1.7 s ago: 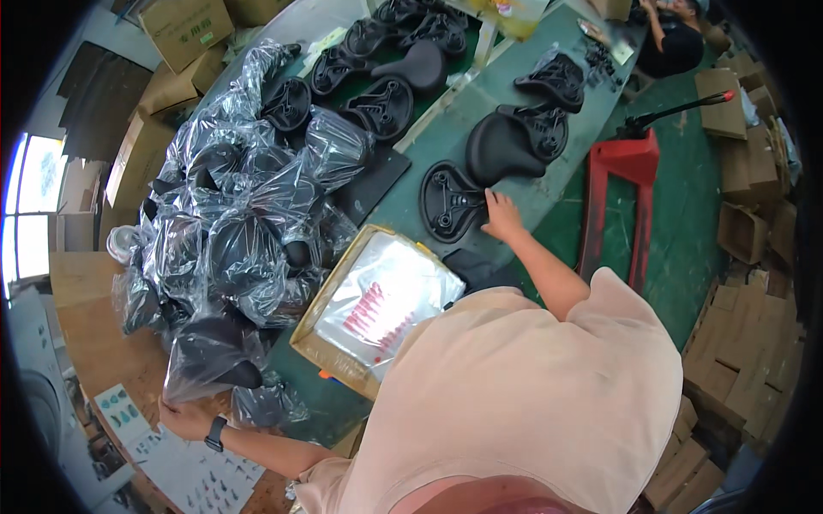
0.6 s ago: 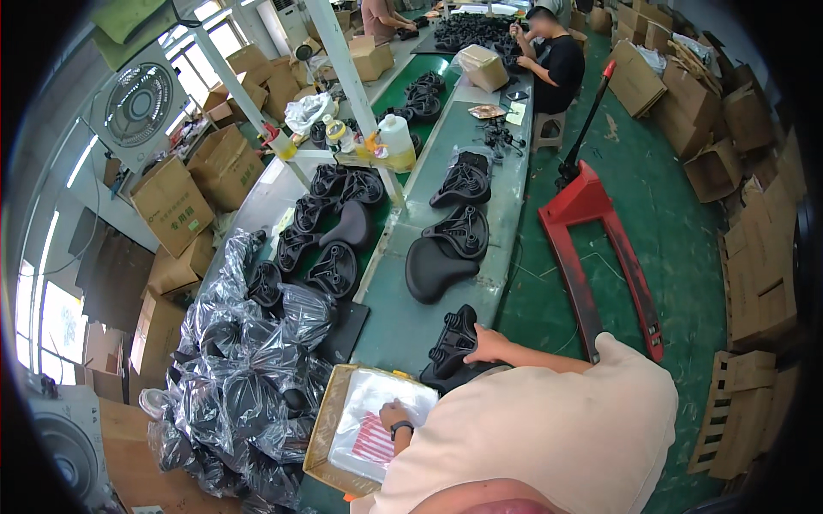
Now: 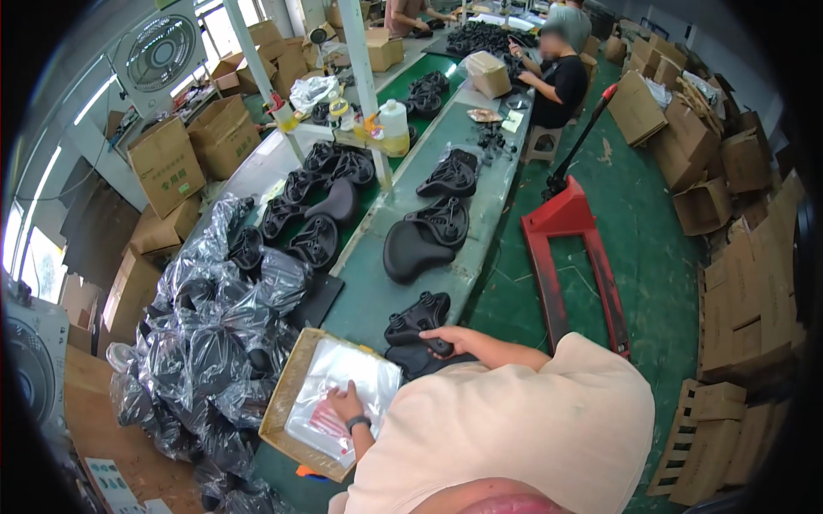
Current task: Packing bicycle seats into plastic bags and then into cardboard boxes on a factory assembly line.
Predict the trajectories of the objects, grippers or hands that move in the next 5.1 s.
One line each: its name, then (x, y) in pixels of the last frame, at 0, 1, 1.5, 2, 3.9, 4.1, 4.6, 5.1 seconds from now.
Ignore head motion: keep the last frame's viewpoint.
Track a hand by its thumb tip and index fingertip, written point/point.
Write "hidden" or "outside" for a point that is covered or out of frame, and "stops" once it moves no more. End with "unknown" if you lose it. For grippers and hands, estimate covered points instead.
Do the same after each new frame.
black bicycle seat: (419, 323) (414, 324) (336, 359) (332, 391) (183, 428) hidden hidden hidden
black bicycle seat: (411, 252) (411, 252) (411, 252) (411, 252) (411, 252) (408, 255) (388, 268) (443, 300)
clear plastic bag with red print: (339, 401) (343, 405) (328, 413) (314, 422) (182, 438) hidden hidden hidden
left hand: (346, 383)/(338, 387) (356, 368)/(358, 370) (336, 405)/(337, 398) (280, 404)/(284, 397) (159, 468)/(155, 465) (205, 402)/(203, 399) (366, 374)/(362, 380) (352, 378)/(356, 379)
right hand: (420, 333)/(425, 342) (424, 328)/(429, 338) (363, 356)/(360, 373) (382, 389)/(336, 368) (441, 269)/(442, 241) (438, 271)/(441, 242) (411, 280)/(420, 290) (460, 298)/(455, 310)

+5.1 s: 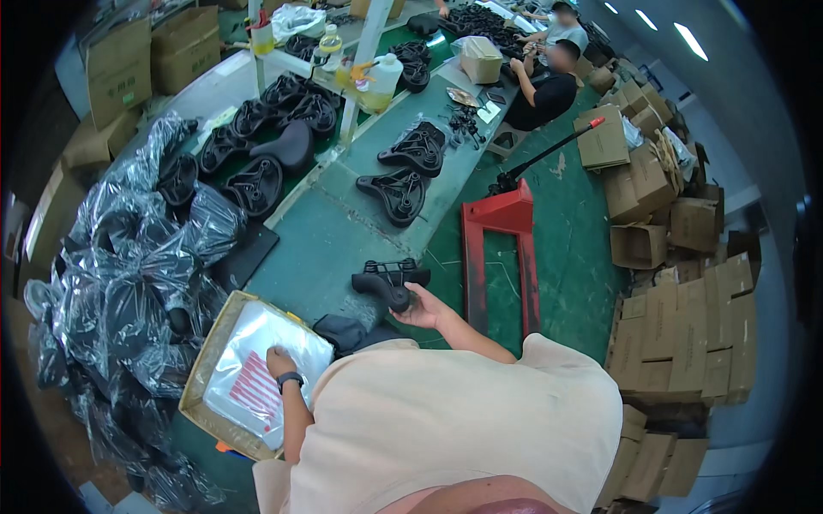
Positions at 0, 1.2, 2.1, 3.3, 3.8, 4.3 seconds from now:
black bicycle seat: (390, 281) (276, 348) (265, 355) hidden hidden hidden
black bicycle seat: (397, 194) (397, 194) (397, 194) (397, 194) (400, 194) (372, 228)
clear plastic bag with red print: (264, 373) (281, 419) (249, 507) hidden hidden hidden
left hand: (277, 347)/(280, 348) (293, 382)/(302, 379) (295, 345)/(297, 343) (238, 325)/(213, 318) (339, 329)/(333, 316) (375, 254)/(361, 226)
right hand: (407, 283)/(397, 293) (304, 358)/(304, 371) (327, 374)/(296, 338) (381, 344)/(366, 317) (408, 202)/(428, 195) (382, 209)/(383, 192)

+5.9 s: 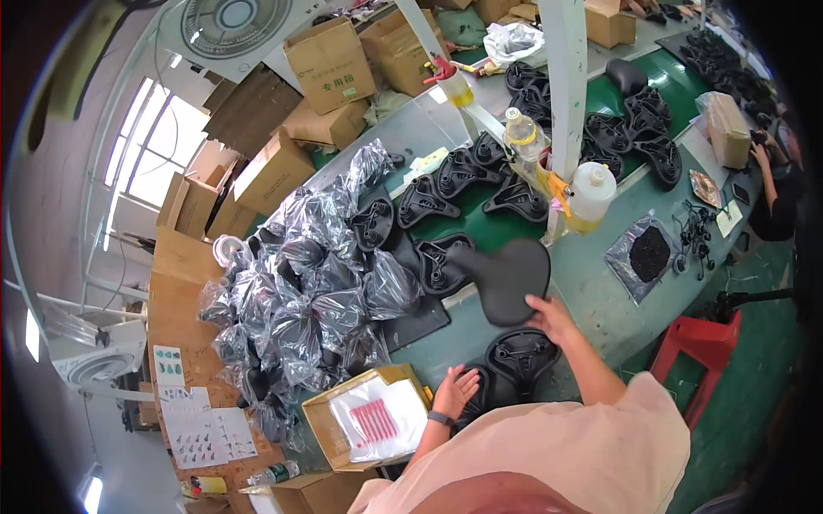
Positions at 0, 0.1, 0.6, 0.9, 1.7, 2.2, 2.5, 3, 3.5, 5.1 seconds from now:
dark gray bicycle seat with springs: (509, 278) (506, 332) (453, 396) (437, 431) (457, 478) (449, 467) (434, 464) (435, 499) (421, 455) (412, 463)
clear plastic bag with red print: (378, 418) (378, 418) (378, 418) (378, 418) (378, 418) (380, 412) (380, 414) (382, 419) (369, 428) (381, 492)
left hand: (453, 368)/(468, 365) (447, 361)/(480, 358) (437, 398)/(440, 385) (455, 433)/(460, 406) (412, 396)/(412, 396) (411, 389)/(413, 388) (390, 398)/(393, 400) (383, 408)/(386, 407) (388, 422)/(393, 420) (384, 472)/(385, 470)
right hand: (529, 292)/(526, 291) (546, 333)/(538, 325) (477, 379)/(469, 378) (457, 442)/(469, 413) (487, 482)/(465, 485) (478, 475)/(463, 473) (462, 478)/(450, 470) (469, 513)/(473, 468) (446, 479)/(440, 448) (420, 468)/(436, 448)

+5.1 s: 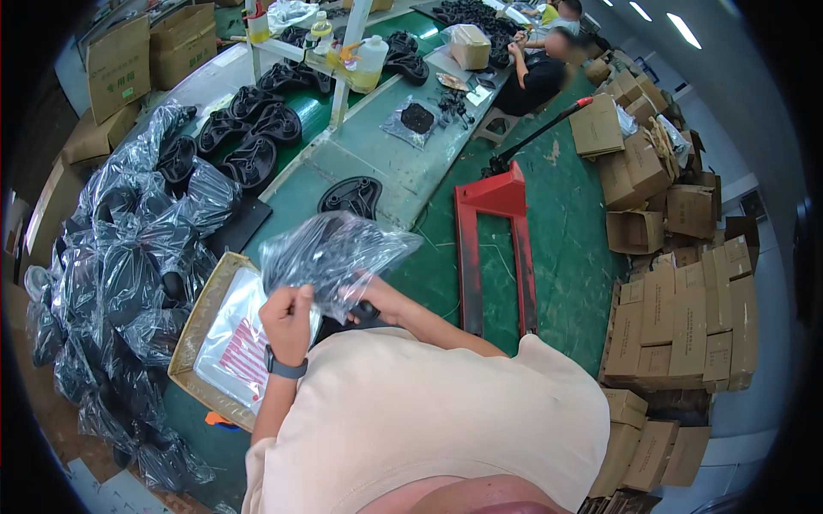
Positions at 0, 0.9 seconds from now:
left hand: (314, 292)/(313, 293) (88, 311)/(81, 311)
right hand: (342, 290)/(338, 276) (375, 260)/(390, 240)

